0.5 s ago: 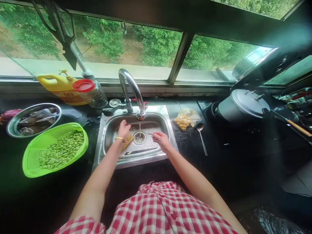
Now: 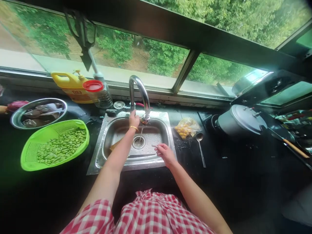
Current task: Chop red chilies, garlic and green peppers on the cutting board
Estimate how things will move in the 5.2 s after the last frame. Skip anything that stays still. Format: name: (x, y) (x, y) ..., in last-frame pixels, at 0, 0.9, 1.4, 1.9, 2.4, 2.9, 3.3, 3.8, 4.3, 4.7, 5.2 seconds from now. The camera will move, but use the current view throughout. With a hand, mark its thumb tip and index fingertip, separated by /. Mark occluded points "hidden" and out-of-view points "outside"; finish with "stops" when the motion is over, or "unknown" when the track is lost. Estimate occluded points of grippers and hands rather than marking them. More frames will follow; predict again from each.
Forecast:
small thin reddish stick-like piece: (155, 147) (135, 190) outside hidden hidden hidden hidden hidden hidden hidden hidden
left hand: (135, 115)/(133, 110) (134, 191)/(134, 190) outside unknown
right hand: (158, 146)/(158, 147) (133, 194)/(137, 193) outside unknown

